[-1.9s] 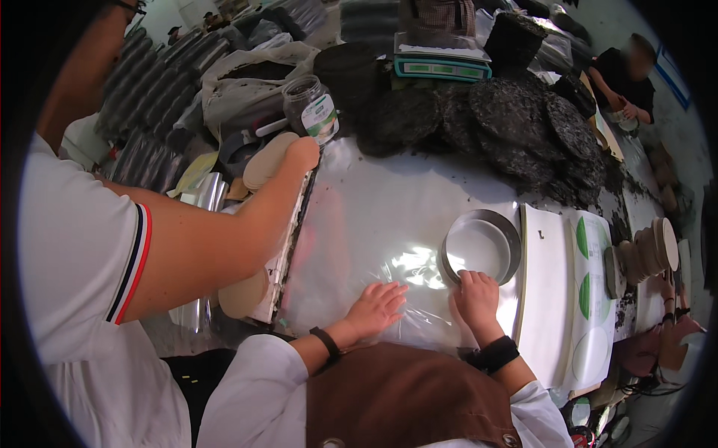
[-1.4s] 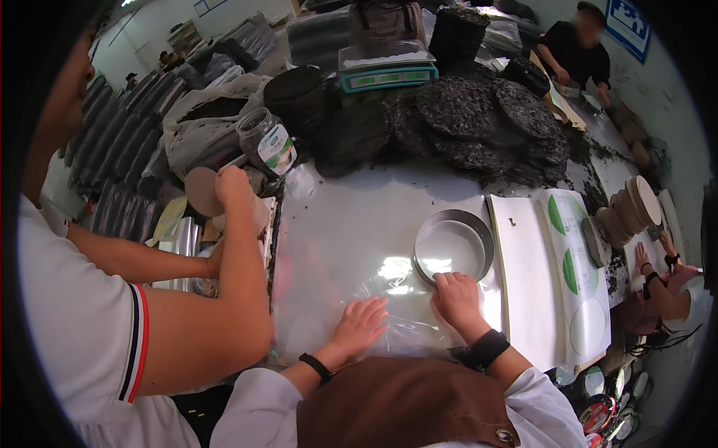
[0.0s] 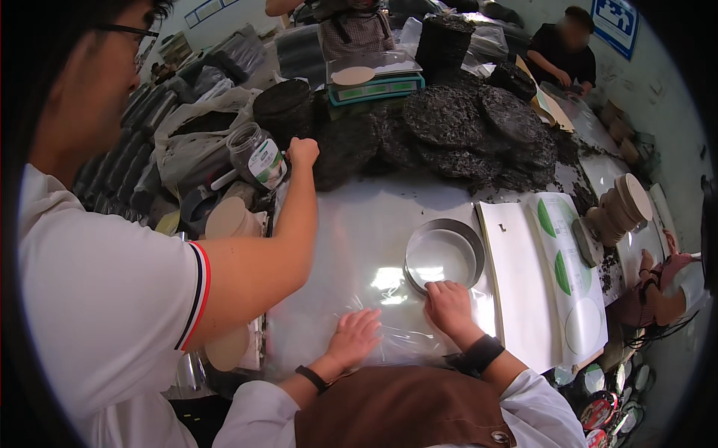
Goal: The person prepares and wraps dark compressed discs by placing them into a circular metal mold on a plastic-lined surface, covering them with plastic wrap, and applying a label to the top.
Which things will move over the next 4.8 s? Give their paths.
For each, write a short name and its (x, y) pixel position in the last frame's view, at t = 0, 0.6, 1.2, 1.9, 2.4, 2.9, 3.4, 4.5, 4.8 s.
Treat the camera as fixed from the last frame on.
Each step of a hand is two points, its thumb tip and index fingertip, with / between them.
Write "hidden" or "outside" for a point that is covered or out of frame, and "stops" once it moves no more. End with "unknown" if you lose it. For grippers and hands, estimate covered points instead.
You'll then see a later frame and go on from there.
stack of dark seaweed discs: (346, 146) (346, 146) (346, 146) (346, 146) (346, 146) (346, 146) (346, 146) (390, 139) (382, 140)
pile of dark seaweed discs: (447, 129) (447, 129) (447, 129) (447, 129) (447, 129) (447, 129) (447, 129) (481, 143) (458, 141)
left hand: (379, 340)/(378, 324) (383, 346)/(378, 322) (385, 347)/(377, 322) (384, 346)/(377, 323) (383, 346)/(376, 323) (384, 349)/(377, 324) (315, 192)/(304, 195) (357, 156)/(344, 154) (350, 152)/(338, 152)
right hand: (433, 295)/(430, 292) (433, 295)/(431, 292) (434, 295)/(431, 292) (434, 296)/(430, 291) outside (409, 240)/(396, 195) (429, 273)/(405, 242) (490, 162)/(485, 140) (436, 169)/(435, 138)

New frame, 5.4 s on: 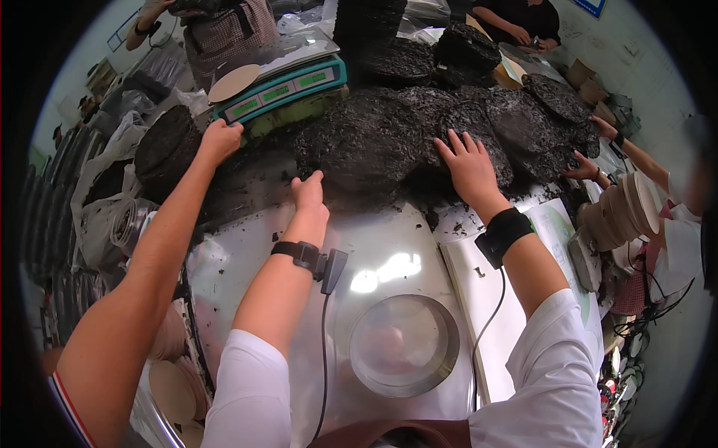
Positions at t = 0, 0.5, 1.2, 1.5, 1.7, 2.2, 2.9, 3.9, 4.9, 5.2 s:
round metal mold: (404, 345) (404, 345) (409, 326) (408, 321) (407, 320) (410, 323) (410, 318) (414, 323) (410, 325) (410, 336)
clear plastic wrap sheet: (342, 336) (342, 336) (342, 336) (327, 322) (327, 323) (331, 331) (327, 340) (304, 336) (305, 338) (327, 338)
stack of dark seaweed discs: (361, 146) (376, 137) (365, 144) stops
pile of dark seaweed discs: (477, 137) (485, 142) (484, 152) stops
left hand: (326, 171)/(308, 176) (321, 153)/(317, 157) (359, 425)/(355, 406) (361, 426)/(356, 405) (361, 419)/(353, 406) (351, 421)/(349, 414) (321, 425)/(320, 423) (340, 413)/(333, 411) (336, 416)/(329, 413) (326, 401)/(319, 399)
right hand: (460, 162)/(442, 139) (464, 193)/(455, 141) (389, 382)/(395, 368) (393, 373)/(399, 362) (392, 372)/(400, 360) (398, 372)/(403, 362) (400, 369)/(405, 358) (414, 368)/(417, 357) (409, 369)/(410, 357) (403, 380)/(417, 371)

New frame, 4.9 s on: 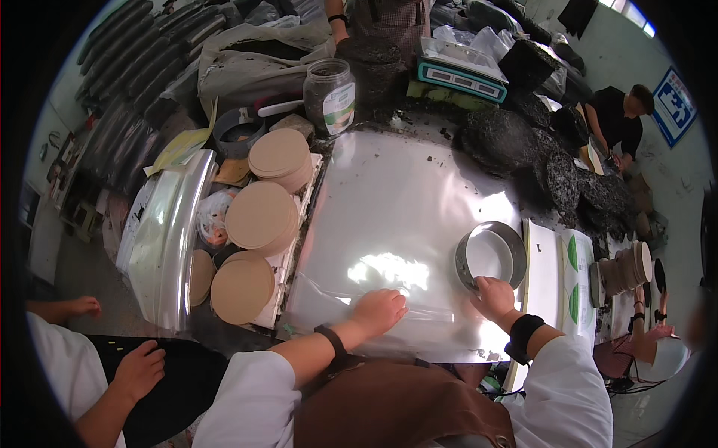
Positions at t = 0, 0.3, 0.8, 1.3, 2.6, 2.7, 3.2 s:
round metal mold: (490, 258) (507, 244) (427, 246) (441, 241) stops
clear plastic wrap sheet: (404, 241) (421, 248) (436, 262) (417, 251) (428, 244) stops
dark compressed seaweed disc: (497, 132) (497, 132) (497, 132) (497, 132) (497, 132) (499, 137) (547, 131)
brown cardboard disc: (258, 214) (258, 214) (258, 214) (258, 214) (250, 209) (245, 218) (429, 221)
left hand: (405, 310)/(397, 307) (399, 295)/(392, 293) (408, 306)/(408, 302) (393, 324)/(391, 319) (256, 234)/(252, 218) (248, 239)/(243, 225) (417, 241)/(431, 228)
right hand: (472, 295)/(477, 285) (491, 276)/(500, 275) (415, 290)/(415, 286) (451, 328)/(459, 301) (504, 175)/(513, 144) (498, 171)/(505, 144) (559, 151)/(557, 126)

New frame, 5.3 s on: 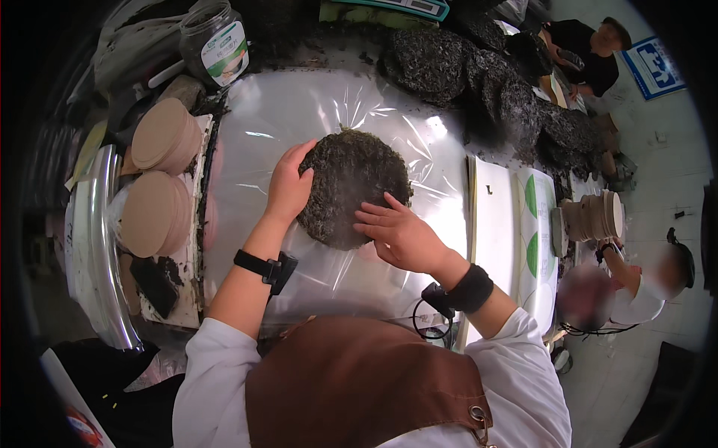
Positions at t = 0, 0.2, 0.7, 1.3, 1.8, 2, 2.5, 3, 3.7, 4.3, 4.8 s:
clear plastic wrap sheet: (342, 196) (342, 196) (342, 196) (342, 196) (342, 196) (342, 196) (342, 196) (342, 196) (354, 208) (364, 203) (385, 200)
dark compressed seaweed disc: (353, 188) (354, 182) (353, 190) (362, 209) (359, 208) (358, 208) (355, 207) (352, 208) (361, 217) (347, 222) (359, 215)
left hand: (309, 163)/(308, 136) (310, 169)/(314, 141) (316, 177)/(316, 146) (319, 188)/(323, 161) (318, 176)/(321, 149) (321, 178)/(321, 152) (266, 161)/(227, 143) (211, 221)/(180, 190) (337, 232)/(321, 161) (358, 213)/(357, 198) (376, 219)/(373, 197)
right hand: (377, 233)/(356, 204) (329, 226)/(321, 176) (319, 226)/(317, 180) (325, 230)/(324, 187) (325, 231)/(322, 191) (324, 231)/(320, 193) (322, 229)/(318, 191) (320, 232)/(313, 192) (328, 245)/(319, 209) (355, 252)/(363, 242) (402, 297)/(407, 276)

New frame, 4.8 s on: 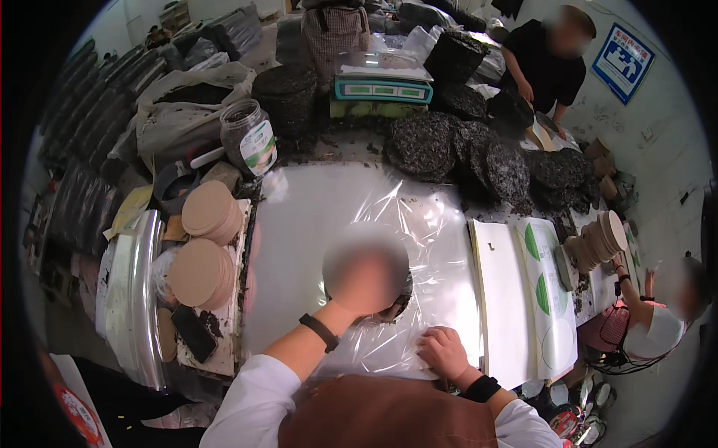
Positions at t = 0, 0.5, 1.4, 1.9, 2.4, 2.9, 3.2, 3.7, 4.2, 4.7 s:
clear plastic wrap sheet: (398, 274) (403, 282) (384, 267) (358, 286) (364, 284) (374, 277) (365, 285) (368, 284) (370, 284) (361, 286)
dark compressed seaweed disc: (372, 281) (367, 279) (364, 291) (365, 293) (364, 290) (363, 284) (353, 284) (355, 283) (362, 285) (363, 288)
round green and white label: (554, 295) (554, 295) (554, 295) (554, 295) (554, 295) (554, 295) (554, 295) (545, 298) (647, 230) (358, 285)
left hand: (390, 289)/(385, 271) (377, 290)/(378, 269) (390, 303)/(378, 266) (368, 318)/(363, 294) (361, 296)/(355, 273) (352, 291)/(350, 269) (349, 293)/(346, 269) (351, 293)/(348, 267) (361, 297)/(355, 270) (375, 300)/(364, 276)
right hand: (419, 353)/(422, 334) (386, 369)/(381, 347) (401, 275)/(402, 224) (369, 289)/(364, 282) (365, 290)/(355, 267) (363, 301)/(357, 284) (514, 300)/(526, 289) (535, 299)/(544, 299) (629, 250)/(629, 245) (369, 312)/(364, 273)

